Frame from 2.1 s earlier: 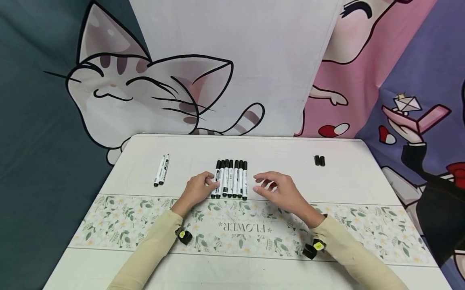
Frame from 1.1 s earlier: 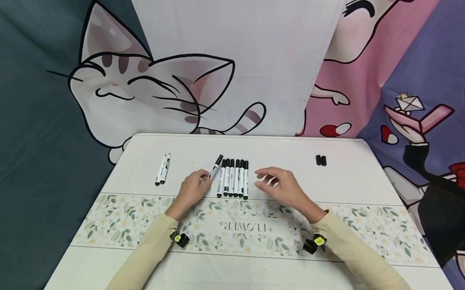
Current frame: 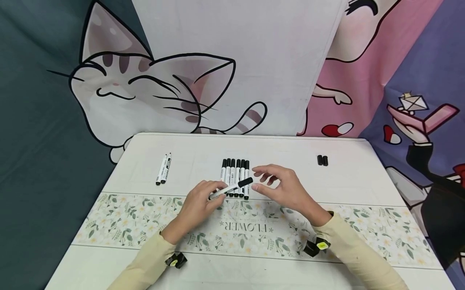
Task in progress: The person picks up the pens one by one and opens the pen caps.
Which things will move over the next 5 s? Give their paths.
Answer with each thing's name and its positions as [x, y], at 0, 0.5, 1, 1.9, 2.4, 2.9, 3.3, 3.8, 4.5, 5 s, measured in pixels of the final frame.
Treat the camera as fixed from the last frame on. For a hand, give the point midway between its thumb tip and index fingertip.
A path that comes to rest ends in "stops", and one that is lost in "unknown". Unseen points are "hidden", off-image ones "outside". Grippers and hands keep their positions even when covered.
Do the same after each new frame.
white marker pen: [227, 190] [230, 195] [231, 194] [232, 198] [232, 199] [232, 204] [233, 205] [234, 202] [222, 194] [206, 178]
black pen cap: [246, 182] [248, 189] [252, 188] [253, 192] [254, 194] [254, 197] [254, 196] [256, 193] [266, 182] [274, 173]
left hand: [225, 192] [227, 197] [231, 197] [234, 200] [234, 203] [234, 206] [234, 207] [233, 206] [224, 196] [206, 182]
right hand: [252, 179] [245, 191] [247, 191] [248, 196] [248, 198] [248, 201] [249, 200] [252, 197] [262, 185] [272, 177]

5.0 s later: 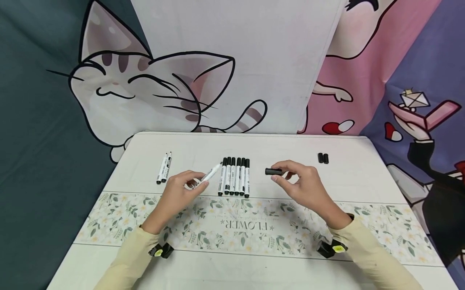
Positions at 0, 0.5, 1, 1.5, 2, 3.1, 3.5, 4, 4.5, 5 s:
white marker pen: [206, 177] [181, 163] [163, 154] [157, 161] [159, 165] stops
black pen cap: [274, 172] [284, 168] [293, 161] [301, 154] [310, 151] [328, 144] [335, 144] [333, 151] [332, 156] [329, 158]
left hand: [206, 181] [179, 166] [159, 159] [154, 162] [153, 166] [155, 164] [166, 167] [179, 174] [192, 177] [201, 177]
right hand: [273, 175] [284, 169] [294, 164] [303, 157] [312, 154] [332, 147] [338, 146] [337, 151] [337, 156] [338, 156]

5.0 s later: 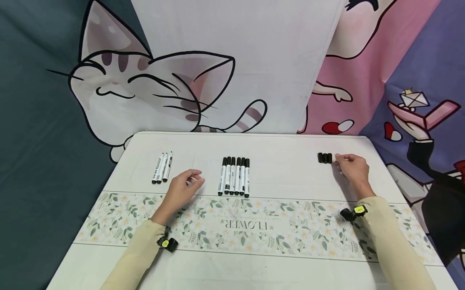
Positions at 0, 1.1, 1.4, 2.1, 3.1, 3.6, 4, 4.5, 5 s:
white marker pen: [222, 178] [222, 178] [222, 178] [221, 177] [218, 176] [225, 186] [231, 191] [234, 194] [235, 195]
black pen cap: [225, 161] [224, 161] [225, 161] [224, 161] [227, 163] [240, 182] [247, 189] [251, 192] [255, 190]
left hand: [201, 176] [221, 174] [221, 174] [219, 174] [220, 175] [228, 187] [233, 193] [236, 196] [239, 197]
right hand: [338, 156] [294, 160] [292, 162] [293, 165] [285, 166] [279, 172] [264, 185] [249, 195] [252, 193]

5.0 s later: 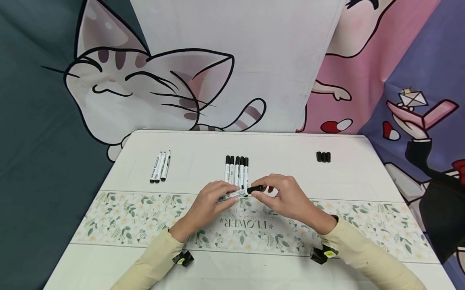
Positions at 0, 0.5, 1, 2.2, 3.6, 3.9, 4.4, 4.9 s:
white marker pen: [235, 194] [236, 195] [236, 196] [225, 192] [158, 157] [154, 160] [153, 165] [154, 165]
black pen cap: [255, 189] [255, 189] [255, 191] [263, 180] [297, 169] [303, 166] [308, 159] [311, 158]
left hand: [238, 196] [240, 198] [240, 199] [228, 193] [153, 157] [149, 159] [148, 162] [150, 164]
right hand: [252, 192] [252, 192] [251, 194] [260, 184] [298, 171] [305, 167] [312, 161] [315, 160]

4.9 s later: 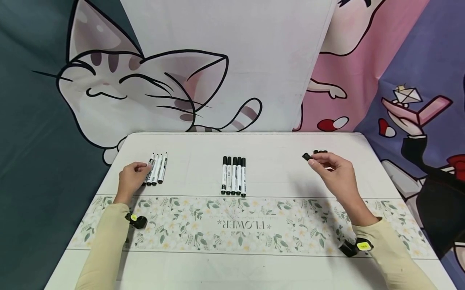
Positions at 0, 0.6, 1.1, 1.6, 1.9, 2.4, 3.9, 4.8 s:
black pen cap: [307, 157] [321, 148] [332, 143] [333, 149] [331, 152] [330, 155] stops
left hand: [146, 166] [146, 162] [174, 171] [192, 179] [199, 179] [211, 181] [224, 175] [217, 175]
right hand: [312, 159] [326, 149] [336, 143] [336, 149] [336, 152] [334, 153] [291, 152] [280, 159]

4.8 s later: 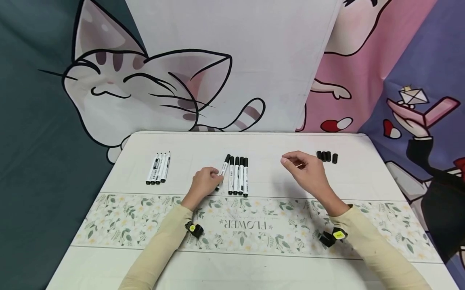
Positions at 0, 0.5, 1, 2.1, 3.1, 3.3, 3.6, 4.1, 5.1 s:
white marker pen: [222, 173] [222, 164] [227, 170] [240, 193] [237, 196] [238, 198] [239, 199] [239, 200] [222, 193]
black pen cap: [227, 159] [229, 152] [240, 157] [260, 185] [258, 191] [259, 192] [260, 193] [260, 194] [267, 184]
left hand: [219, 175] [218, 171] [224, 175] [240, 196] [239, 200] [240, 201] [241, 202] [241, 202] [222, 196]
right hand: [283, 159] [283, 157] [277, 157] [256, 188] [254, 195] [254, 196] [255, 197] [256, 197] [264, 187]

